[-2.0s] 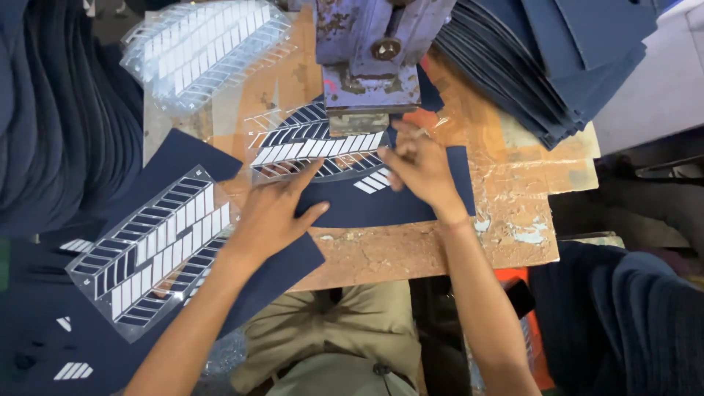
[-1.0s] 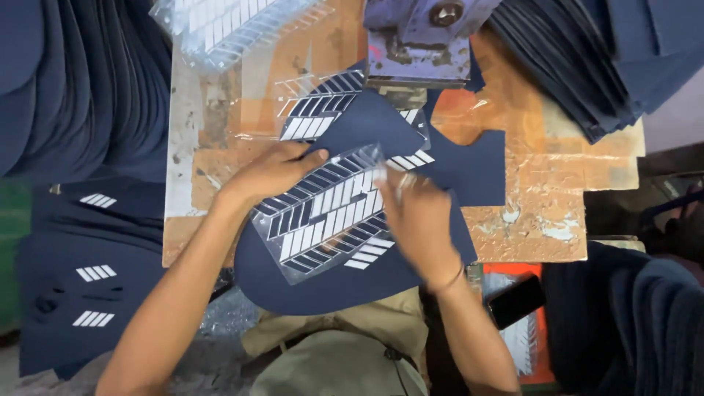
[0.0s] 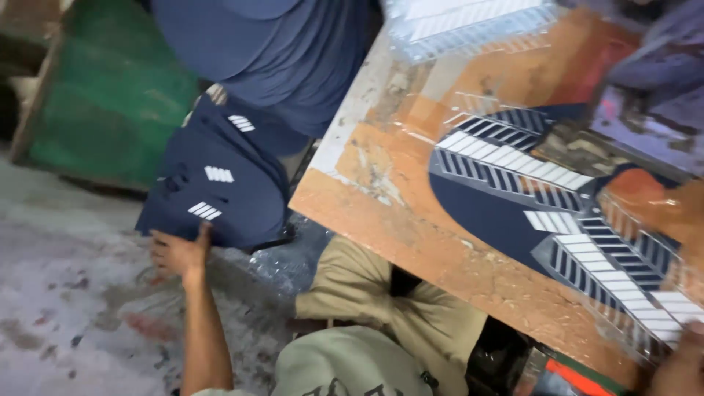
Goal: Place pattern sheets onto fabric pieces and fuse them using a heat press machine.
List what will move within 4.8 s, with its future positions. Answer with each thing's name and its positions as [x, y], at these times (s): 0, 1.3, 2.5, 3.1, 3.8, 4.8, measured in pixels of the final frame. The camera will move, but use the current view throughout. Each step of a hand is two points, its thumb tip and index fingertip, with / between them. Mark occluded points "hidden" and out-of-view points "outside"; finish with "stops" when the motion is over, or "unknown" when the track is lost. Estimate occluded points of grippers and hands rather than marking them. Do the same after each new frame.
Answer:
navy fabric shoe upper: [215, 192] [238, 188] stops
navy fabric shoe upper: [539, 198] [360, 188] stops
navy fabric shoe upper: hidden outside [542, 195] [555, 194] [577, 193] [577, 193]
clear sheet with white stripes: hidden [691, 354] [691, 354] [694, 353] [499, 178] [544, 153]
clear sheet with white stripes: [512, 163] [325, 178] [341, 178] stops
left hand: [220, 227]/[172, 215] [351, 174]/[334, 110] [531, 172]/[525, 95] [529, 182]/[531, 121] [519, 221]/[537, 178] [517, 209]/[533, 149]

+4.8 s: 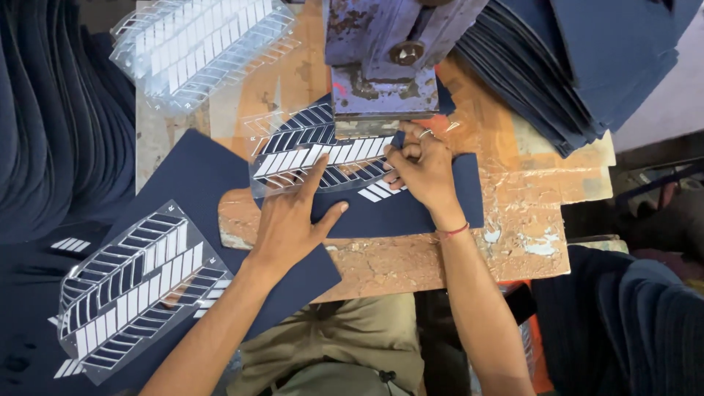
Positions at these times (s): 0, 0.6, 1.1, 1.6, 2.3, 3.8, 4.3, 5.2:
navy fabric shoe upper: [181, 280] [181, 280] [181, 280] [181, 280] [191, 282] [303, 256] [48, 339] [61, 326]
clear sheet with white stripes: [137, 291] [137, 291] [137, 291] [137, 291] [145, 297] [362, 302] [471, 204] [519, 225]
left hand: [343, 206]/[321, 153] [365, 291]/[348, 215] unknown
right hand: [388, 149]/[397, 127] [413, 211]/[415, 194] [414, 218]/[416, 212] [408, 231]/[409, 227] [426, 221]/[429, 217] [456, 257]/[459, 257] [459, 223]/[475, 213] [544, 107]/[604, 70]

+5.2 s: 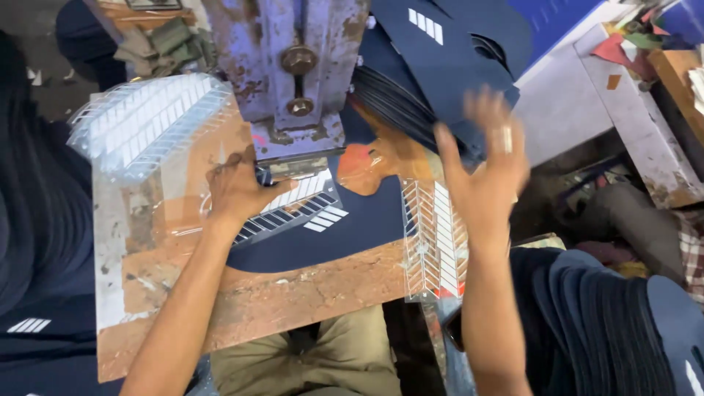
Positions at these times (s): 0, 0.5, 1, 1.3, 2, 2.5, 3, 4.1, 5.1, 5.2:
navy fabric shoe upper: [313, 204] [184, 317] [154, 312] [154, 312] [154, 312] [154, 312] [154, 312] [154, 312] [182, 327] [180, 328]
navy fabric shoe upper: [456, 55] [561, 27] [306, 253] [302, 202] stops
clear sheet with white stripes: [275, 200] [151, 320] [109, 321] [109, 321] [109, 321] [109, 321] [109, 321] [109, 321] [141, 346] [148, 348]
clear sheet with white stripes: [440, 240] [440, 240] [440, 240] [440, 240] [436, 232] [379, 229] [334, 165] [334, 158] [294, 184] [294, 184]
left hand: [292, 190]/[255, 154] [168, 296]/[109, 266] [292, 245]/[259, 191] [291, 194]/[248, 142] [290, 199]/[262, 166] [291, 221]/[282, 181] [295, 219]/[273, 179] [291, 213]/[281, 182] [168, 301]/[137, 267] [169, 305]/[139, 280]
right hand: [435, 131]/[468, 99] [553, 53]/[562, 33] [365, 287]/[362, 259] [328, 196]/[335, 158] [460, 287]/[466, 282] [442, 209]/[441, 189] [385, 140]/[389, 129] [387, 133]/[389, 122] [427, 214]/[427, 208] [372, 233]/[369, 223]

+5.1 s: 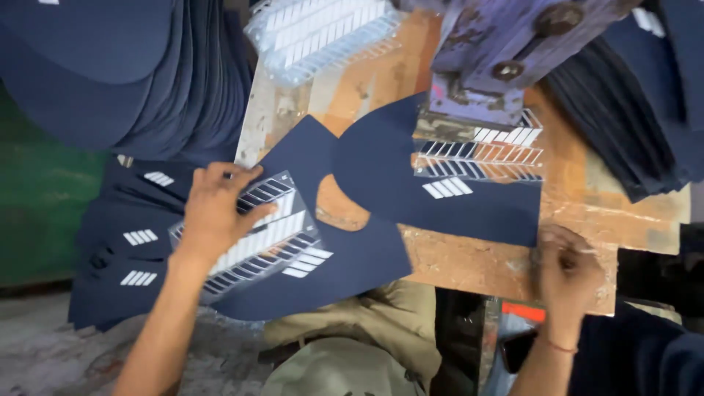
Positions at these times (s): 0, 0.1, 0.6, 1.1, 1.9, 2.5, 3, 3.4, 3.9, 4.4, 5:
navy fabric shoe upper: [292, 236] [293, 237] [285, 236] [174, 282] [196, 225] stops
navy fabric shoe upper: [440, 171] [440, 171] [440, 171] [440, 171] [435, 165] [362, 192] [284, 202] [265, 207] stops
navy fabric shoe upper: [676, 77] [676, 77] [676, 77] [676, 77] [676, 77] outside [615, 220] [422, 212] [426, 167] [429, 165] [431, 160]
clear sheet with white stripes: [251, 236] [257, 241] [251, 271] [516, 236] [576, 245] [690, 260] [690, 260] [690, 260] [690, 260] [671, 295] [486, 149]
clear sheet with white stripes: [481, 146] [481, 146] [481, 146] [481, 146] [493, 141] [375, 158] [300, 173] [271, 173] stops
left hand: [272, 206]/[258, 166] [272, 210]/[258, 178] [274, 172]/[288, 174] [140, 288]/[123, 271] [401, 139]/[367, 69] [336, 176]/[309, 126] [321, 154]/[338, 123] [411, 201]/[393, 130] [421, 150]/[393, 90] [418, 156]/[405, 108] [407, 176]/[406, 131]
right hand: [544, 232]/[547, 226] [483, 227]/[484, 216] [318, 302]/[316, 293] [566, 194]/[597, 179] [549, 248]/[556, 255] [646, 57]/[703, 31] [556, 267]/[547, 242] [469, 226]/[492, 187] [466, 174]/[492, 141] [650, 332]/[663, 350] [514, 157]/[523, 142]

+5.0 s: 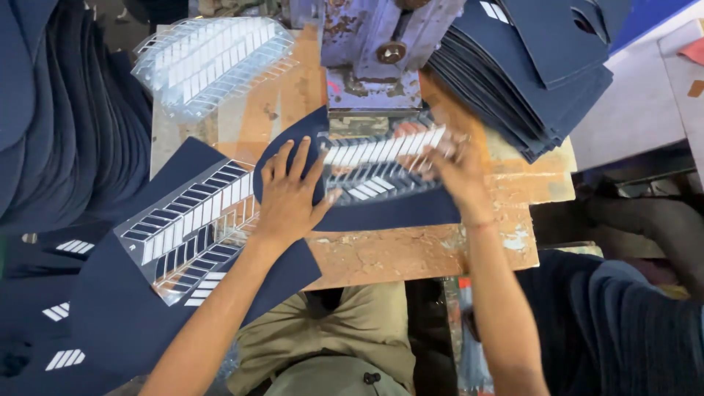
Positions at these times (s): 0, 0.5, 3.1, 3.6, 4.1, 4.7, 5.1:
navy fabric shoe upper: [192, 270] [192, 270] [59, 367] [65, 324] stops
navy fabric shoe upper: [357, 171] [357, 171] [357, 171] [357, 171] [357, 176] [216, 261] [203, 265]
navy fabric shoe upper: [550, 38] [550, 38] [550, 38] [550, 38] [550, 38] [695, 37] [352, 229]
clear sheet with white stripes: [385, 154] [387, 136] [384, 152] [384, 152] [389, 150] [221, 227] [202, 224]
clear sheet with white stripes: [192, 228] [192, 228] hidden [453, 214] [492, 228] stops
left hand: [335, 193]/[321, 152] [341, 189]/[327, 151] outside [236, 205]/[169, 164] [346, 161]/[312, 116] [209, 245]/[146, 197] [328, 198]/[320, 156]
right hand: [425, 150]/[428, 135] [429, 126]/[434, 118] unknown

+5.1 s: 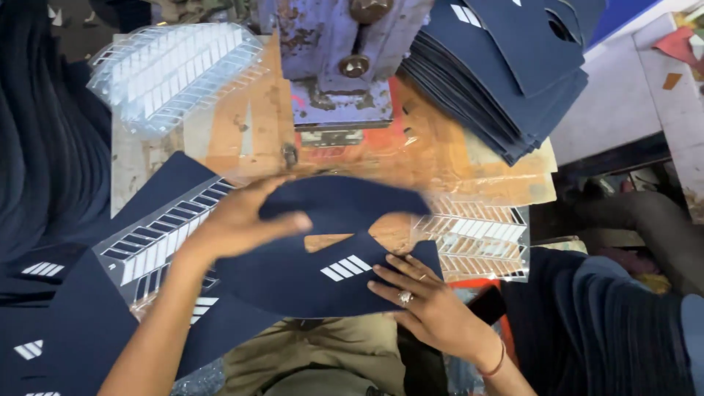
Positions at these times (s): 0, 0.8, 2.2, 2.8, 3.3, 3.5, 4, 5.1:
navy fabric shoe upper: [165, 291] [165, 291] [165, 291] [165, 291] [165, 291] [165, 309] [294, 280] hidden
navy fabric shoe upper: [330, 247] [327, 188] stops
clear sheet with white stripes: [171, 247] [171, 247] [171, 247] [171, 247] [171, 247] [160, 271] [322, 248] [455, 206]
clear sheet with white stripes: [473, 236] [473, 236] [325, 151] [322, 156] [325, 161] stops
left hand: [301, 218]/[293, 171] [318, 176]/[274, 125] [304, 210]/[279, 165] [302, 208]/[280, 168] [240, 228]/[207, 183] [120, 300]/[83, 289] [258, 223]/[269, 225] unknown
right hand: [397, 309]/[375, 283] [362, 178]/[371, 140] [379, 135]/[386, 129] [378, 130]/[383, 115] [410, 161]/[415, 147] [441, 226]/[444, 209] [355, 239]/[372, 200] [492, 209]/[500, 200]

